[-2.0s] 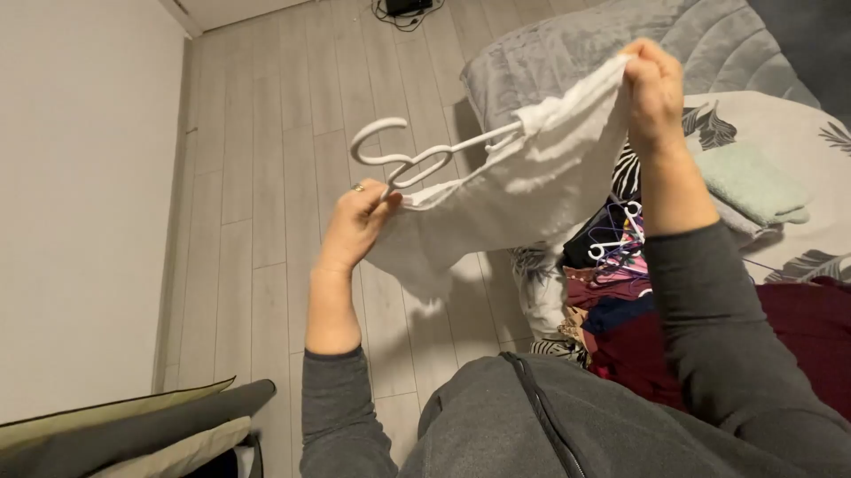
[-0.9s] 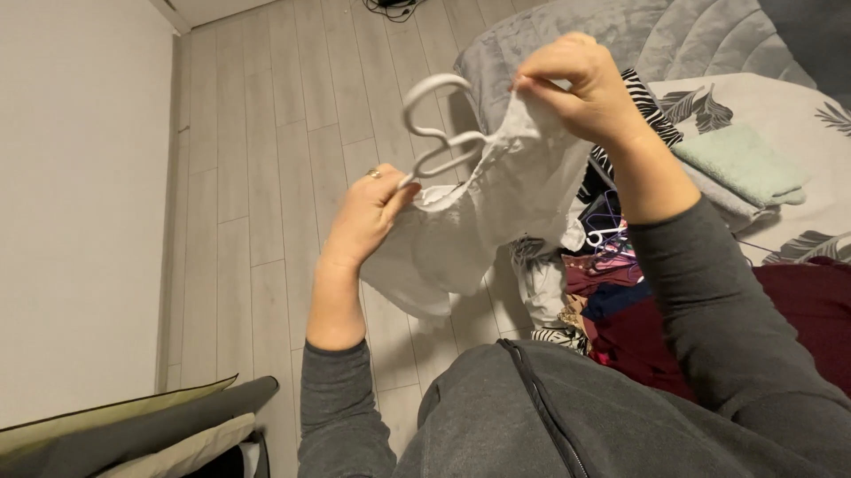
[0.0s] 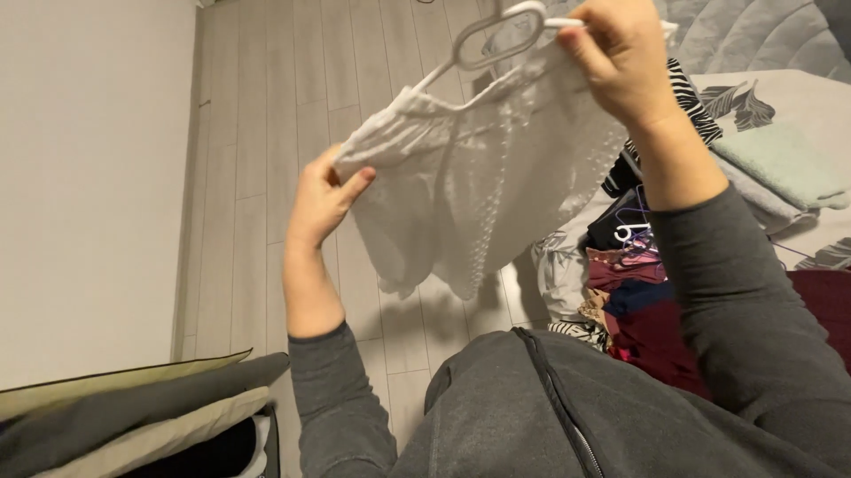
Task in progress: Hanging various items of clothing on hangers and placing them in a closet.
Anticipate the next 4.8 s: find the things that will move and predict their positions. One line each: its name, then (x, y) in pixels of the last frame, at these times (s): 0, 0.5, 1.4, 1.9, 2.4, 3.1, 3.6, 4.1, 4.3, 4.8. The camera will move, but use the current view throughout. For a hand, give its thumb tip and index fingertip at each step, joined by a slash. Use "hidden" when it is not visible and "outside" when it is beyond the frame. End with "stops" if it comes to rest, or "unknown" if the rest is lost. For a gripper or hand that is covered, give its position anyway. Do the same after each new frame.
white blouse: (472, 179) (468, 173) (451, 178) (429, 232) (407, 322) (382, 436) outside outside outside outside
white plastic hanger: (499, 37) (528, 66) (349, 93) (373, 190) (374, 312) outside outside outside outside outside
left hand: (375, 169)/(371, 149) (326, 140)/(334, 151) (311, 176)/(313, 197) (328, 269)/(324, 280) (345, 395)/(330, 424) outside outside outside outside outside
right hand: (558, 24)/(568, 44) (563, 58)/(588, 70) (538, 167)/(545, 142) (543, 165)/(548, 127) (433, 256)/(442, 251) (336, 449)/(329, 443) outside outside outside outside

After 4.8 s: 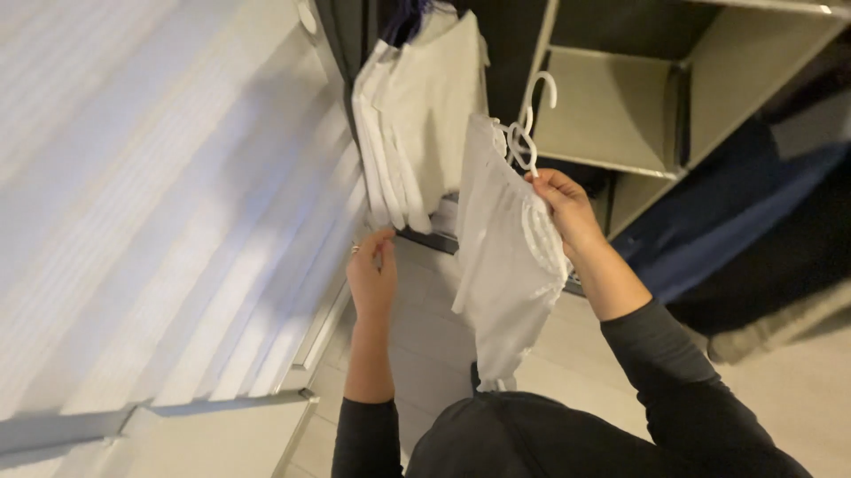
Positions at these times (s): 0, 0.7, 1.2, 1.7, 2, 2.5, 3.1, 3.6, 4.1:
white blouse: (505, 252) (458, 184) (449, 144) (430, 150) (420, 158) (448, 114) (448, 114) (448, 114) hidden
white plastic hanger: (521, 146) (466, 68) (454, 39) (431, 40) (425, 40) (433, 16) (433, 16) hidden hidden
left hand: (385, 244)/(391, 234) (370, 171)/(377, 161) (347, 108)/(350, 102) (339, 90)/(342, 83) (332, 84)/(337, 76) (412, 96)/(419, 89) (530, 176)/(539, 173) (625, 347)/(648, 343) outside
right hand: (535, 181)/(529, 179) (463, 89)/(462, 84) (444, 54)/(449, 52) (420, 69)/(426, 65) (413, 63)/(419, 59) (490, 116)/(498, 113) (603, 269)/(622, 264) outside outside

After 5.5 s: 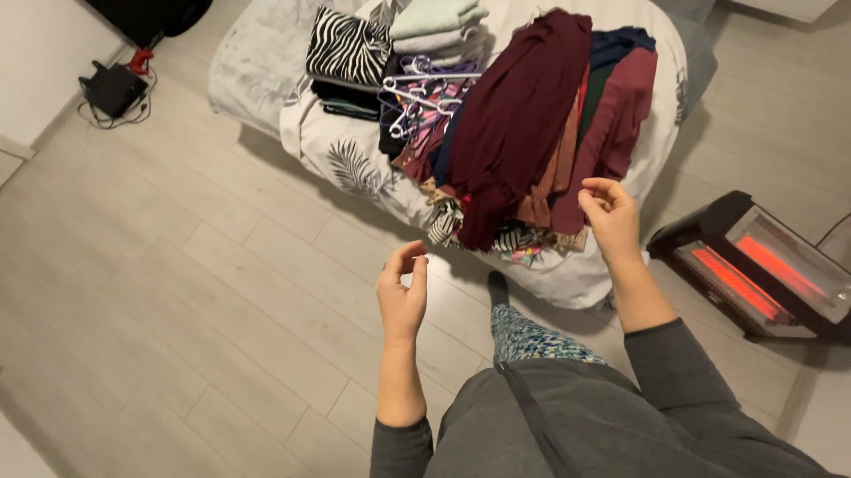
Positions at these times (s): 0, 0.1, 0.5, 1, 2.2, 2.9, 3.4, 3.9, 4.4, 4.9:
burgundy top: (516, 119) (516, 119) (516, 119) (516, 119) (469, 149) (365, 144) (342, 158) (360, 153) (341, 175) (334, 184)
left hand: (423, 258)/(422, 242) (418, 236)/(418, 223) (406, 152)/(409, 141) (437, 103)/(440, 94) (381, 97)/(387, 95) (288, 55)/(281, 35) (269, 77)/(275, 55) (275, 88)/(325, 121) (268, 121)/(273, 129) (302, 144)/(302, 131)
right hand: (582, 194)/(587, 182) (579, 171)/(583, 159) (564, 90)/(566, 87) (547, 59)/(552, 58) (468, 71)/(445, 51) (386, 107)/(370, 94) (332, 110)/(334, 100) (294, 76)/(275, 73) (335, 140)/(329, 134) (440, 114)/(441, 117)

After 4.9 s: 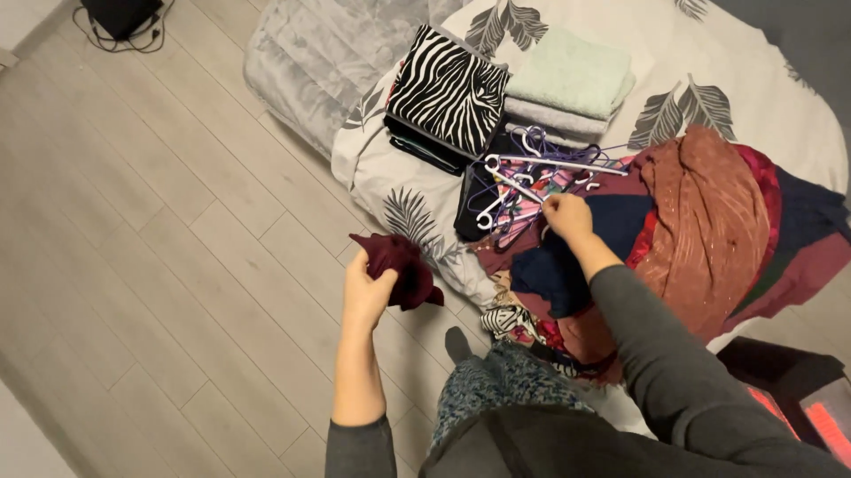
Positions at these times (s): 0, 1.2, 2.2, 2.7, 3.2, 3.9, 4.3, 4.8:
burgundy top: (402, 270) (392, 257) (407, 287) (404, 290) (375, 267) (428, 276) (444, 297) (375, 310)
purple wire hanger: (539, 203) (490, 238) (447, 249) (436, 181) (363, 175) (379, 248) (371, 296) (322, 267)
left hand: (393, 276)/(395, 255) (349, 212)/(355, 198) (392, 225)/(399, 225) (317, 213)/(348, 234) (234, 223)/(269, 212) (291, 250)/(312, 261) (325, 261)/(336, 278) (226, 297)/(247, 285)
right hand: (545, 205)/(544, 207) (494, 236)/(491, 251) (402, 240)/(410, 253) (583, 185)/(577, 196) (443, 271)/(430, 267) (481, 182)/(477, 186) (399, 250)/(387, 255) (370, 281)/(377, 270)

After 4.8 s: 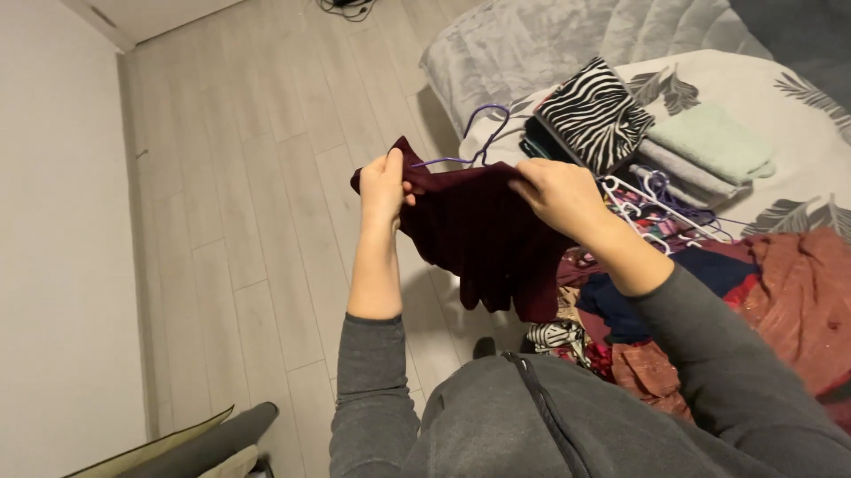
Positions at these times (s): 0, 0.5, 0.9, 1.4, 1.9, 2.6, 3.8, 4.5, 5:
burgundy top: (479, 232) (443, 233) (425, 232) (372, 260) (359, 352) outside outside outside outside
purple wire hanger: (476, 162) (431, 200) (417, 198) (289, 318) outside outside outside outside outside
left hand: (397, 155)/(408, 159) (376, 187)/(391, 192) (374, 248)/(344, 296) (286, 426)/(285, 470) outside outside outside outside outside
right hand: (511, 182)/(518, 179) (462, 185)/(478, 189) (454, 180)/(467, 175) (462, 175)/(449, 175) (342, 412)/(325, 411) outside outside outside outside

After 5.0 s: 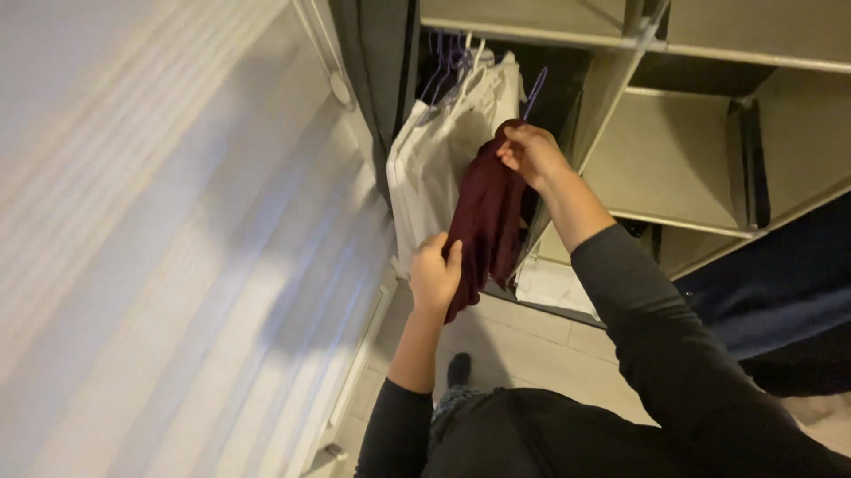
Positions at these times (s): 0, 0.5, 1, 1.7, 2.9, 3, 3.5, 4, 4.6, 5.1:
burgundy top: (485, 219) (485, 199) (488, 205) (486, 211) (470, 175) (470, 175) (470, 175) hidden hidden hidden
purple wire hanger: (524, 117) (497, 73) (488, 76) (489, 82) hidden hidden hidden hidden hidden hidden
left hand: (456, 243)/(450, 241) (435, 188)/(434, 185) (433, 197)/(432, 190) (438, 197)/(439, 194) (646, 358)/(653, 354) (674, 401)/(681, 397) outside outside outside outside
right hand: (504, 127)/(512, 135) (495, 79)/(500, 86) (478, 96)/(484, 104) (462, 119)/(471, 122) outside outside outside outside outside outside

